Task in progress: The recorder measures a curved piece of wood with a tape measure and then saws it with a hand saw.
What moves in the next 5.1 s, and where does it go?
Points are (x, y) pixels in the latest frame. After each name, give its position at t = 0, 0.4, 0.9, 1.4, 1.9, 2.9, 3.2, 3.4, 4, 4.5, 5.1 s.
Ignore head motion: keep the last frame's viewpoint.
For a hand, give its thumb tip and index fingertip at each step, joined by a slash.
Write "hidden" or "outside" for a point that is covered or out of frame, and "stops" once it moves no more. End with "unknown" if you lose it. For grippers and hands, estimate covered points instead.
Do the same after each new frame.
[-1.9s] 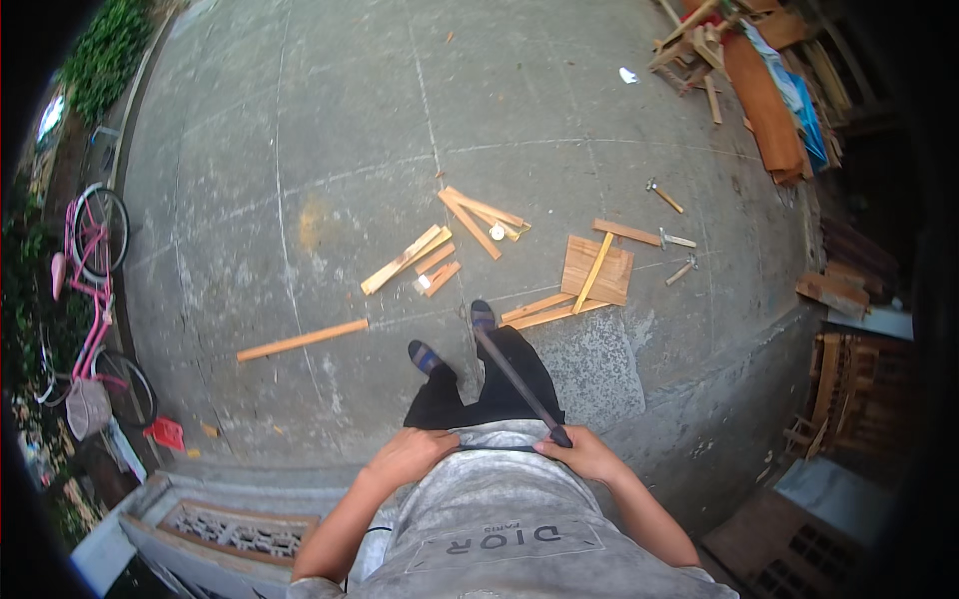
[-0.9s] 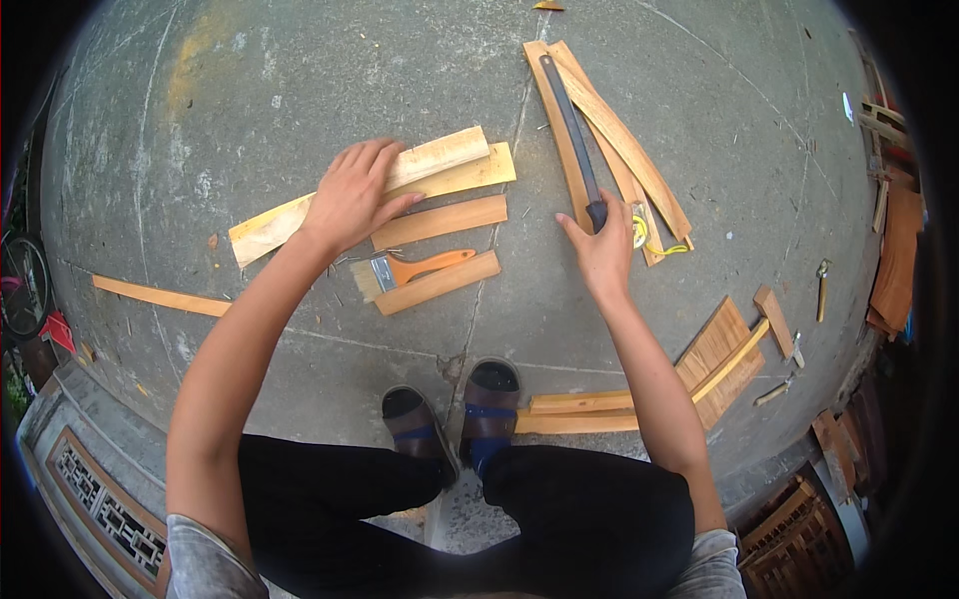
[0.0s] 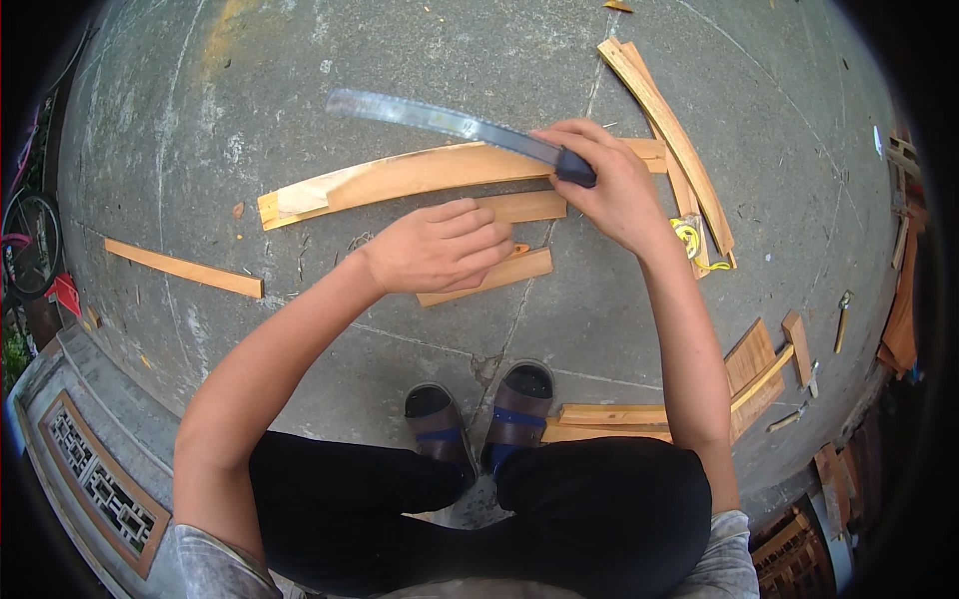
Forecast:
hand saw with black handle: (465, 129) (700, 124) (706, 153) (713, 123) (691, 108) (655, 252) (636, 299) (639, 301) (619, 327) stops
curved wood slat with nail holes: (677, 147) (677, 147) (677, 147) (667, 132) (618, 90) (479, 135) (489, 130) (525, 166) (255, 248) (293, 249) (403, 239)
reddish wood slat with tapered end: (487, 163) (508, 157) (520, 157) (518, 165) (486, 227) stops
left hand: (489, 264)/(508, 245) (521, 194)/(522, 126) (436, 196)/(429, 114) (416, 209)/(424, 165) (395, 218)/(381, 159) (336, 189)/(327, 155) (315, 200)/(308, 156) (375, 232)/(368, 161) unknown
right hand: (562, 181)/(544, 135) (656, 171)/(663, 154) (672, 206)/(670, 196) (693, 184)/(713, 168) (677, 180)/(691, 157) (644, 300)/(652, 305) (605, 349)/(619, 348) (604, 349)/(619, 349) (580, 291)/(594, 272) (516, 367)/(519, 354) (590, 394)/(622, 374)

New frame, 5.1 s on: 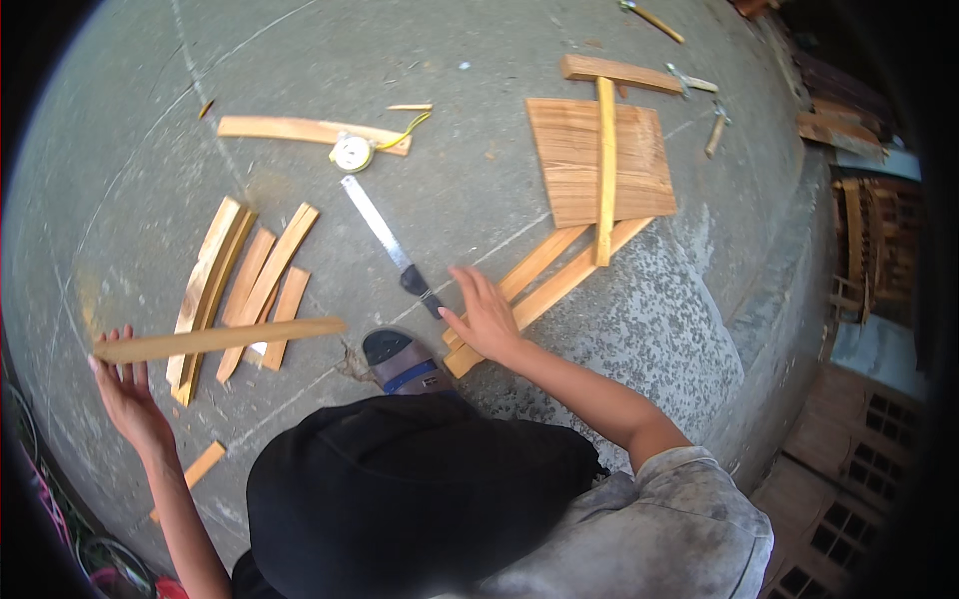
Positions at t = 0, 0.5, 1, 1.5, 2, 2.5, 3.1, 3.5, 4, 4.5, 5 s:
yellow tape measure: (352, 153) (352, 153) (108, 186) hidden (58, 433) (48, 446) (91, 467) (127, 399) (153, 327) (160, 327) (141, 324)
curved wood slat with nail holes: (217, 338) (200, 340) (135, 421) (148, 472) (158, 490) (163, 499) (122, 459) (69, 403) (87, 416) (76, 462) (57, 431)
left hand: (98, 358)/(109, 331) (100, 359)/(111, 330) (31, 335)/(60, 290) (30, 378)/(68, 338) unknown
right hand: (452, 308)/(460, 268) (378, 190)/(390, 140) (105, 129)/(131, 181) unknown

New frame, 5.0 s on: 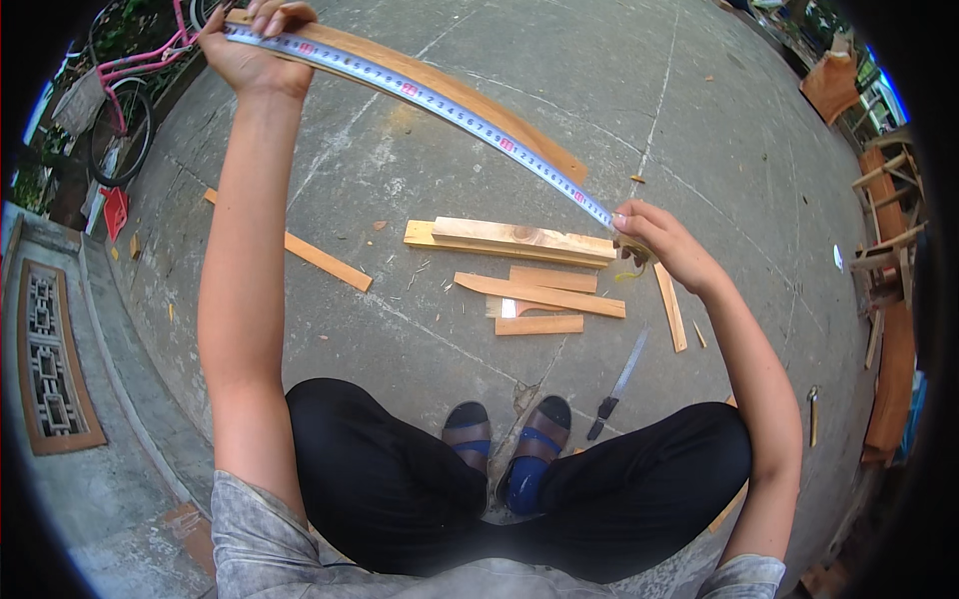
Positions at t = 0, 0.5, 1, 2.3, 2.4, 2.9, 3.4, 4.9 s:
yellow tape measure: (632, 244) (630, 240) (602, 277) (593, 354) (594, 353) (598, 350) (599, 345) (632, 309)
curved wood slat with nail holes: (427, 78) (427, 92) (439, 120) (514, 244) (514, 242) (516, 238) (511, 235) (519, 218)
left hand: (223, 10)/(242, 23) (230, 17)/(244, 37) (269, 4)/(273, 29) (453, 153)/(467, 164) (454, 152)/(467, 164) (454, 148)/(466, 159) (447, 140)/(458, 150) (433, 147)/(451, 153)
right hand: (623, 219)/(625, 235) (616, 219)/(621, 240) (586, 280)/(592, 272) (582, 355)/(601, 351) (584, 355)/(603, 350) (591, 357)/(603, 340) (596, 351)/(605, 335) (632, 318)/(646, 302)

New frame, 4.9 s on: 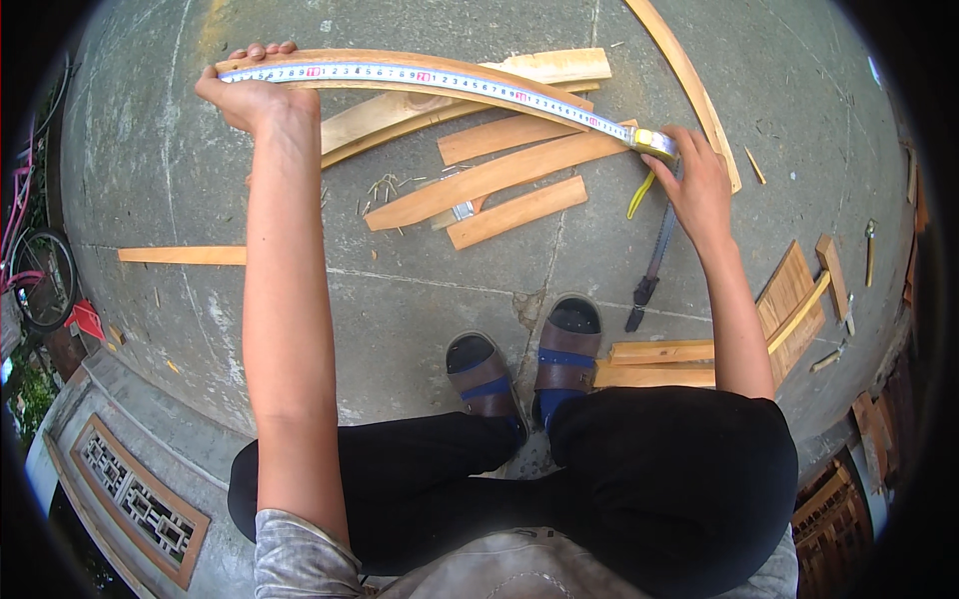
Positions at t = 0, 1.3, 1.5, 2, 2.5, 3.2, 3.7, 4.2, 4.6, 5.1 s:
yellow tape measure: (653, 144) (663, 145) (673, 131) (684, 136) (677, 127) (673, 131) stops
curved wood slat with nail holes: (412, 67) (421, 64) (431, 61) (448, 52) (440, 54) stops
left hand: (217, 75)/(245, 61) (216, 79)/(252, 62) (222, 83)/(259, 64) (227, 71)/(269, 48) (223, 78)/(266, 55) (215, 80)/(258, 58) (215, 82)/(259, 58) (214, 81)/(261, 55) stops
right hand: (657, 159)/(673, 131) (668, 159)/(684, 135) (677, 148)/(694, 124) (692, 154)/(705, 128) (687, 152)/(701, 121) (681, 152)/(699, 122) (665, 259)/(702, 273) (642, 297)/(664, 311) (632, 319)/(654, 334) (622, 328)/(614, 331)

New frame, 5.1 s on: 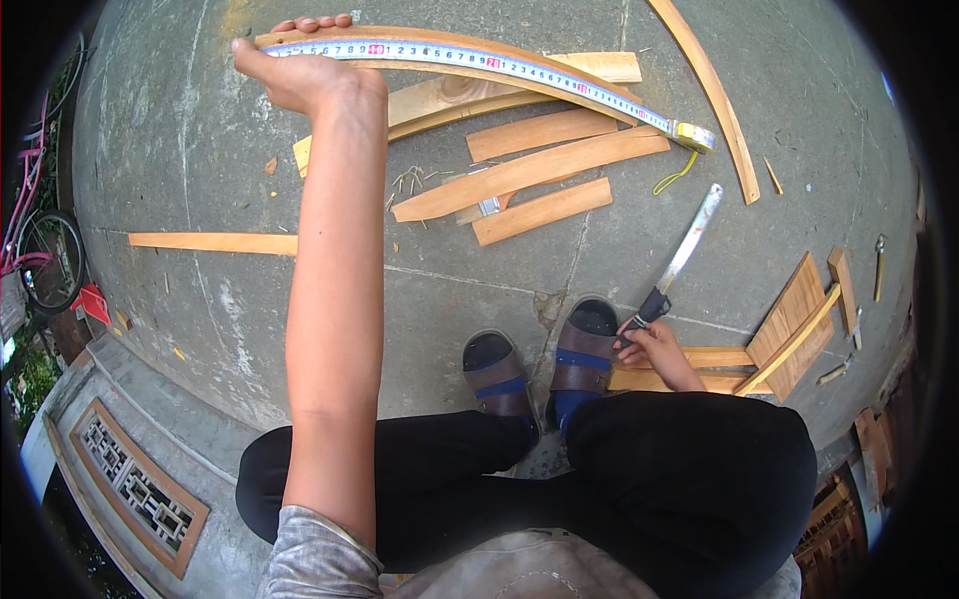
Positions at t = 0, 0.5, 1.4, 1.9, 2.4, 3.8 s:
hand saw with black handle: (674, 270) (657, 144) (544, 85) (507, 115) (486, 132) (487, 147)
curved wood slat with nail holes: (465, 46) (461, 47) (457, 55) (461, 57) (455, 60) (431, 47)
left hand: (238, 62)/(291, 37) (238, 60)/(289, 37) (239, 64)/(284, 48) (237, 66)/(283, 49) (235, 70)/(281, 52) (158, 130)/(225, 61)
right hand: (635, 332)/(627, 334) (623, 274)/(618, 271) (556, 158)/(539, 160) (512, 173)/(491, 191) (482, 196)/(485, 221) (481, 239)/(466, 238)

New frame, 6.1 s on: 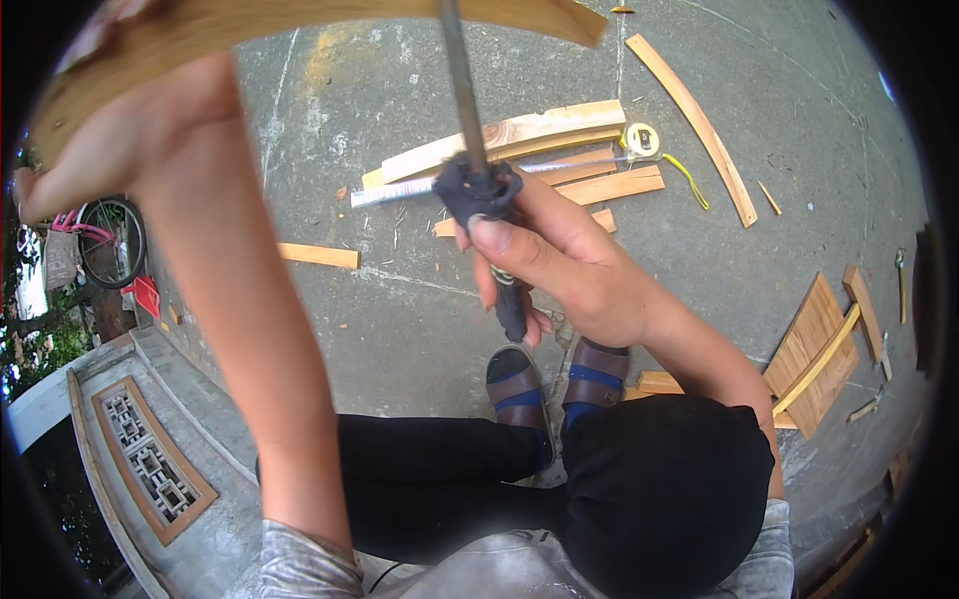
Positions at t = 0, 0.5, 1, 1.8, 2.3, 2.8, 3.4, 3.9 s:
hand saw with black handle: (474, 142) (567, 133) (582, 139) (582, 142) (583, 140) (588, 143) (581, 142) (576, 153)
curved wood slat with nail holes: hidden (519, 110) (546, 120) (553, 123) (556, 126) (565, 132) stops
right hand: (481, 226)/(458, 233) (574, 214)/(572, 222) (591, 211)/(602, 206) (593, 206)/(601, 207) (598, 211)/(606, 210) (602, 216)/(612, 213) (597, 211)/(607, 210) (594, 217)/(604, 218)

